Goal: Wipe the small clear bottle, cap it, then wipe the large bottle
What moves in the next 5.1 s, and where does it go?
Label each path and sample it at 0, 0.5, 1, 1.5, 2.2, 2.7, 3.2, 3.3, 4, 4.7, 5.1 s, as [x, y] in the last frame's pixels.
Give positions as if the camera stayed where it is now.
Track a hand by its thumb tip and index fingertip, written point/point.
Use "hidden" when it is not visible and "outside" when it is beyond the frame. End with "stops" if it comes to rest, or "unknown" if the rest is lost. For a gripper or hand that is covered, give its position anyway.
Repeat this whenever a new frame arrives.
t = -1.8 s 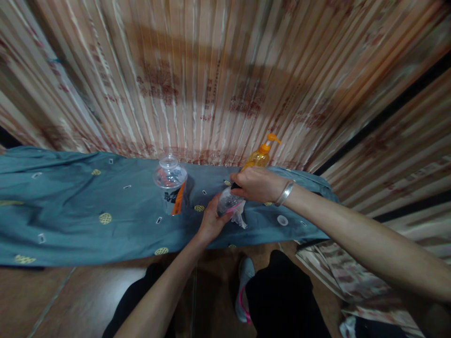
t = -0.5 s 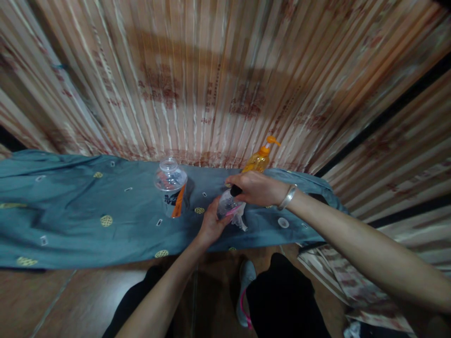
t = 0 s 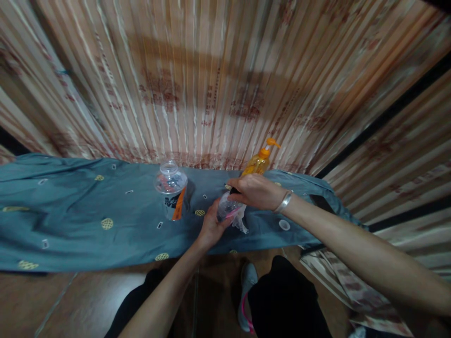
small clear bottle with pink label: [228, 208] [228, 208] [228, 209] [228, 209] [228, 207] [222, 207] [258, 194] [266, 192] [260, 189] [260, 190] [255, 192]
black pump cap: [235, 191] [235, 190] [234, 191] [234, 192] [234, 192] [228, 192] [269, 177] [277, 174] [269, 172] stops
left hand: [233, 215]/[227, 199] [232, 216]/[225, 199] [232, 216]/[225, 199] [232, 217]/[225, 199] [229, 219]/[222, 199] [223, 221]/[219, 208] [247, 215]/[244, 195] [255, 215]/[252, 194] [257, 211]/[250, 191] [254, 216]/[247, 198] [220, 228]/[217, 206]
right hand: [230, 197]/[233, 190] [231, 199]/[230, 185] [227, 196]/[235, 190] [230, 198]/[229, 190] [226, 212]/[233, 190] [216, 210]/[229, 185] [249, 193]/[264, 174] [256, 188]/[272, 172] [253, 183]/[266, 172] [252, 184]/[271, 170] [262, 199]/[282, 184]

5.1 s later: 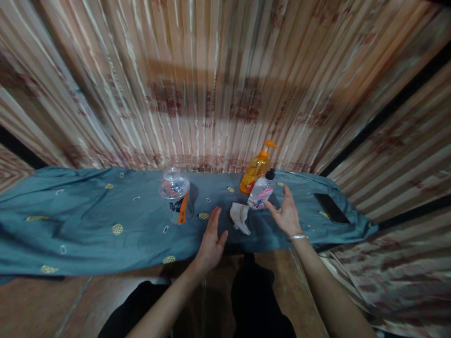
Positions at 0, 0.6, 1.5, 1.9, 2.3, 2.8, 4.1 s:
large clear bottle with orange label: [176, 197] [176, 197] [176, 197] [178, 196] [181, 200] [177, 204] [182, 208]
white bottle cap: hidden hidden [193, 175] [179, 173] [184, 179] [195, 184] [207, 190]
left hand: [224, 230]/[220, 209] [202, 236]/[199, 218] [189, 208]/[150, 192] [185, 207]/[167, 191] [184, 209]/[168, 192] [183, 213]/[171, 193] [186, 216]/[180, 197]
right hand: [265, 201]/[284, 185] [286, 226]/[284, 220] [194, 183]/[191, 172] [187, 181]/[173, 167] [188, 188]/[178, 176] [199, 192]/[187, 181] [206, 199]/[205, 188]

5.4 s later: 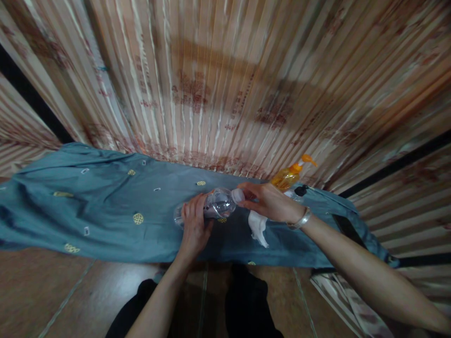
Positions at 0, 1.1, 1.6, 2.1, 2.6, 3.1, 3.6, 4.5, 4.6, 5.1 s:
large clear bottle with orange label: [205, 207] [206, 208] [216, 202] [217, 202] [211, 202] [220, 211] [221, 214] [226, 215] [224, 216] [223, 225]
white bottle cap: [237, 196] [236, 196] [226, 185] [224, 183] [214, 178] [209, 187] [209, 188] [208, 175] [207, 175] [218, 183]
white tissue: [258, 227] [258, 227] [253, 221] [255, 206] [232, 192] [240, 190] [240, 193] [241, 200] [239, 197] [241, 204]
left hand: [208, 217]/[207, 197] [209, 216]/[207, 196] [218, 214]/[203, 192] [223, 215]/[207, 193] [222, 211]/[201, 191] [227, 220]/[213, 201] [232, 221]/[220, 207] [220, 213]/[212, 202] [218, 210]/[209, 200] [227, 223]/[218, 209]
right hand: [239, 205]/[236, 193] [234, 198]/[235, 193] [250, 230]/[254, 211] [256, 205]/[250, 205] [232, 208]/[229, 187] [241, 203]/[236, 185] [241, 207]/[233, 188] [240, 204]/[234, 189] [239, 206]/[231, 190] [238, 199]/[230, 189]

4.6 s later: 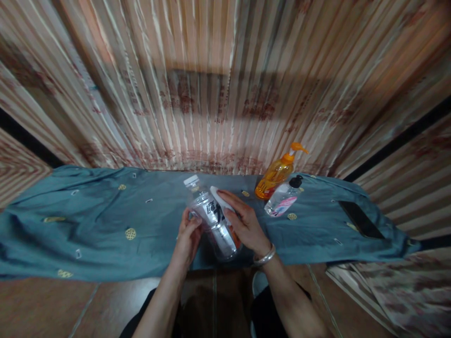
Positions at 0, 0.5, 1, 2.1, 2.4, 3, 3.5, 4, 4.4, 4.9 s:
large clear bottle with orange label: [214, 222] [213, 232] [203, 217] [202, 219] [203, 218] [206, 217] [202, 215] [204, 218] [184, 210] [169, 203]
white bottle cap: [191, 181] [203, 187] [186, 181] [186, 187] [186, 188] [187, 191] [176, 189] [180, 190] [144, 192] [124, 189]
white tissue: [221, 201] [228, 207] [217, 210] [220, 212] [221, 213] [217, 205] [219, 216] [223, 219] [228, 221] [221, 230]
left hand: [204, 217]/[198, 207] [214, 230]/[207, 215] [207, 219]/[191, 203] [214, 225]/[199, 212] unknown
right hand: [225, 210]/[214, 194] [225, 202]/[217, 192] [219, 209]/[212, 195] [220, 209]/[211, 199] [220, 208]/[210, 201] [219, 210]/[212, 194] [218, 215]/[209, 208] [219, 213]/[210, 209] [222, 212]/[216, 211] [220, 224]/[217, 225]

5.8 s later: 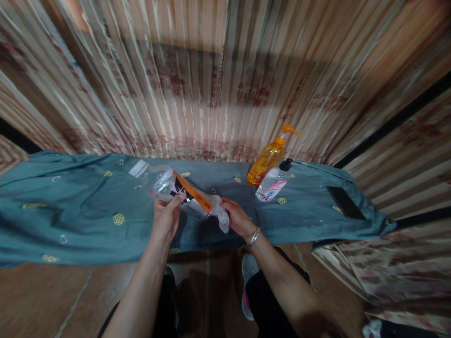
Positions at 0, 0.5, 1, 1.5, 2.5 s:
white bottle cap: [138, 169] [139, 168] [163, 165] [171, 164] hidden
white tissue: [221, 213] [240, 191] [202, 216] [267, 213] [226, 214]
left hand: [186, 192]/[173, 190] [184, 194]/[160, 182] [191, 195]/[165, 183] [193, 198]/[167, 182] unknown
right hand: [218, 206]/[215, 206] [238, 200]/[233, 192] [213, 224]/[202, 220] [273, 222]/[264, 215] [235, 226]/[223, 222]

